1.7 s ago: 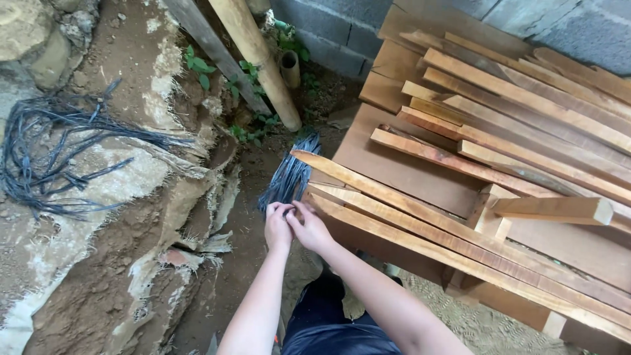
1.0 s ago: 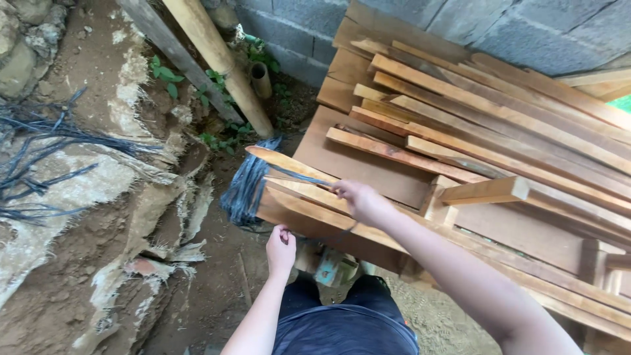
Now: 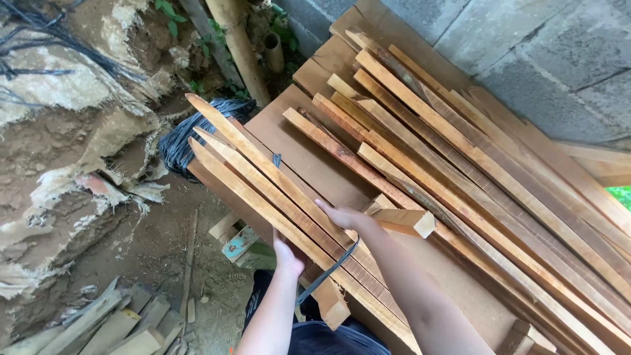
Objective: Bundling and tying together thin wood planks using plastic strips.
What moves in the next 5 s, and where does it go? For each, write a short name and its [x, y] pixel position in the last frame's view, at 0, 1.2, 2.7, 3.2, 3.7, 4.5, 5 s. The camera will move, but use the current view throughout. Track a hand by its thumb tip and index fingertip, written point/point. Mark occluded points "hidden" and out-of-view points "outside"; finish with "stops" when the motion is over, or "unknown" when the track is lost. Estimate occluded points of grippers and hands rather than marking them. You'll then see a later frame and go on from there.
dark plastic tying strip: [345, 256] [322, 246] [341, 207] [344, 212] [338, 208] [345, 207] [346, 211]
bundle of pointed wood planks: [380, 288] [416, 301] stops
left hand: [269, 225]/[292, 221] [312, 262]/[317, 266] [351, 202]/[340, 192] [350, 220]/[346, 217] [332, 221]/[336, 219] [346, 214]/[345, 212] [352, 209]/[355, 205]
right hand: [316, 201]/[330, 221] [360, 204]/[352, 210] [352, 213]/[348, 229] [348, 209]/[344, 224] [355, 212]/[346, 212] [351, 211]/[346, 226] [355, 201]/[345, 214]

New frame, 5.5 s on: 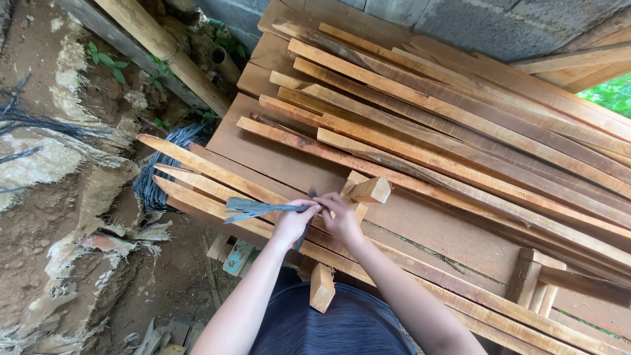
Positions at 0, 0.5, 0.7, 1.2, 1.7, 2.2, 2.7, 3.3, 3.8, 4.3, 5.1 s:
dark plastic tying strip: [310, 210] [312, 208] [311, 208] [307, 227] [308, 227] [307, 237] [307, 229] [316, 213] stops
left hand: [323, 209]/[320, 206] [310, 201]/[313, 204] [307, 203]/[319, 200] [284, 227]/[300, 224] [303, 236]/[307, 255] [303, 253]/[293, 229] [317, 219]/[317, 215] [318, 216]/[312, 231] stops
right hand: [320, 207]/[312, 200] [322, 202]/[315, 198] [325, 195]/[314, 194] [332, 189]/[323, 197] [325, 183]/[320, 190] [324, 190]/[319, 198] [325, 191]/[321, 199] [317, 201]/[315, 208] [315, 198]/[312, 200] [317, 213]/[314, 220] [313, 201]/[308, 206]

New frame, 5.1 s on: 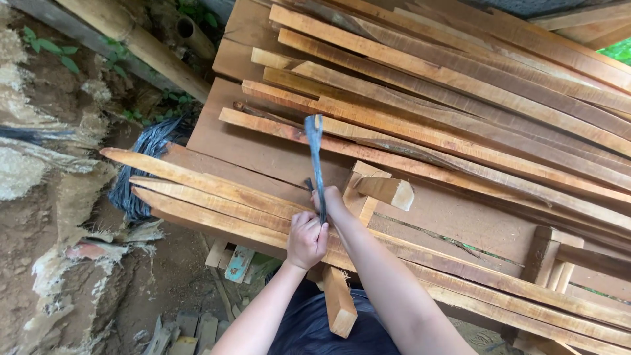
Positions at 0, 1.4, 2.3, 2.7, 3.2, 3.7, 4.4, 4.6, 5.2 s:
dark plastic tying strip: [322, 211] [313, 212] [310, 205] [315, 200] [316, 196] [316, 197] [311, 207] [315, 208] [317, 213]
left hand: [329, 221]/[324, 236] [325, 224]/[322, 227] [312, 185]/[309, 191] [307, 207]/[310, 199] [318, 203]/[316, 205] [320, 204]/[317, 204] [318, 204]/[317, 208] [319, 202]/[315, 205] [313, 199]/[313, 204]
right hand: [315, 193]/[311, 198] [314, 192]/[312, 194] [312, 192]/[311, 195] [313, 187]/[314, 199] [315, 185]/[313, 196] [314, 189]/[317, 198] [321, 204]/[319, 205] [326, 211]/[326, 215] [326, 212]/[318, 209]

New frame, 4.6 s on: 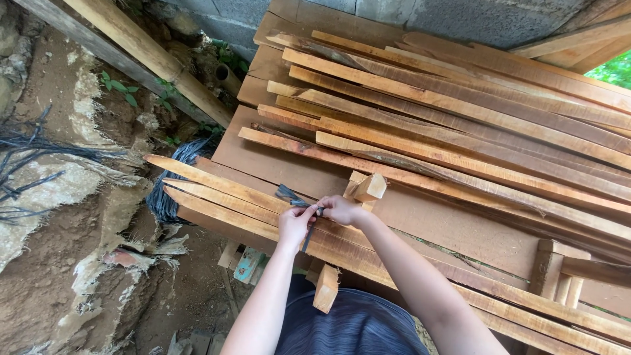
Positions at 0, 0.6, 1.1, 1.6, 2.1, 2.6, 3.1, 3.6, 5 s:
dark plastic tying strip: [314, 214] [315, 218] [316, 217] [316, 215] [317, 213] [322, 197] [321, 194] [307, 214] [307, 214]
left hand: [316, 208]/[314, 211] [312, 205]/[313, 211] [303, 180]/[303, 186] [304, 176]/[304, 181] [315, 192]/[307, 186] [324, 207]/[320, 209] [326, 207]/[323, 209] [279, 213]/[281, 234] [215, 228]/[214, 226]
right hand: [322, 216]/[323, 220] [322, 215]/[314, 212] [320, 227]/[317, 227] [320, 230]/[317, 229] [317, 199]/[315, 202] [320, 186]/[315, 193] [324, 184]/[319, 192] [300, 209]/[319, 216] [186, 234]/[186, 223]

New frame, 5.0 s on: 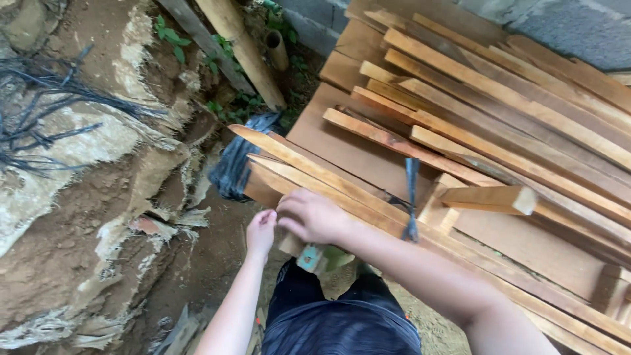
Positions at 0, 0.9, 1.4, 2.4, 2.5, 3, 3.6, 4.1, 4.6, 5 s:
dark plastic tying strip: hidden hidden [214, 177] [477, 260] [492, 272] outside [554, 336] [594, 351] [565, 347] [554, 344]
bundle of pointed wood planks: [493, 274] [493, 274] [493, 274] [493, 274] [493, 274] [493, 274] [473, 277] [482, 289] [471, 290] [468, 288]
left hand: [276, 214]/[273, 211] [228, 171]/[226, 166] [216, 196]/[221, 186] [381, 242]/[378, 217] [385, 239]/[381, 214] [473, 244]/[466, 221] [563, 345]/[560, 295] [527, 349]/[554, 299] [535, 354]/[556, 308] [550, 341]/[544, 303]
right hand: [282, 223]/[279, 210] [232, 180]/[239, 172] [210, 163]/[205, 168] [468, 258]/[464, 258] [483, 267]/[478, 266] [560, 335]/[546, 347] [561, 334]/[528, 343] [608, 340]/[556, 337] [572, 336]/[535, 331] [563, 335]/[521, 334]

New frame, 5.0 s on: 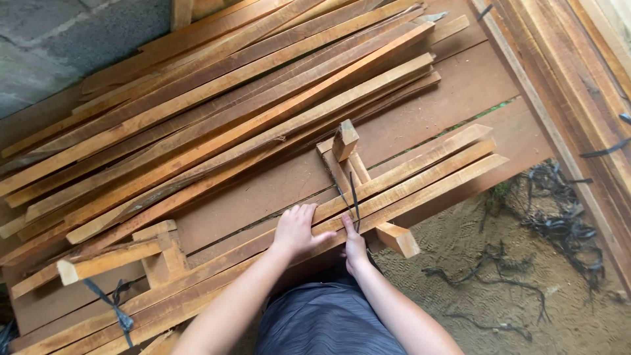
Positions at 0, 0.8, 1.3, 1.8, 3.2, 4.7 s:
dark plastic tying strip: [357, 219] [357, 217] [359, 215] [361, 215] [296, 221] [328, 208]
bundle of pointed wood planks: [268, 251] [280, 238] [283, 232] [283, 235] [264, 244] [264, 244]
left hand: [331, 234]/[315, 206] [335, 234]/[323, 206] [337, 231]/[323, 198] [333, 250]/[316, 200] [276, 205]/[288, 210] [333, 203]/[345, 212]
right hand: [344, 215]/[343, 231] [346, 207]/[349, 219] [345, 206]/[349, 215] [346, 202]/[348, 216] [353, 208]/[332, 213] [337, 223]/[331, 218]

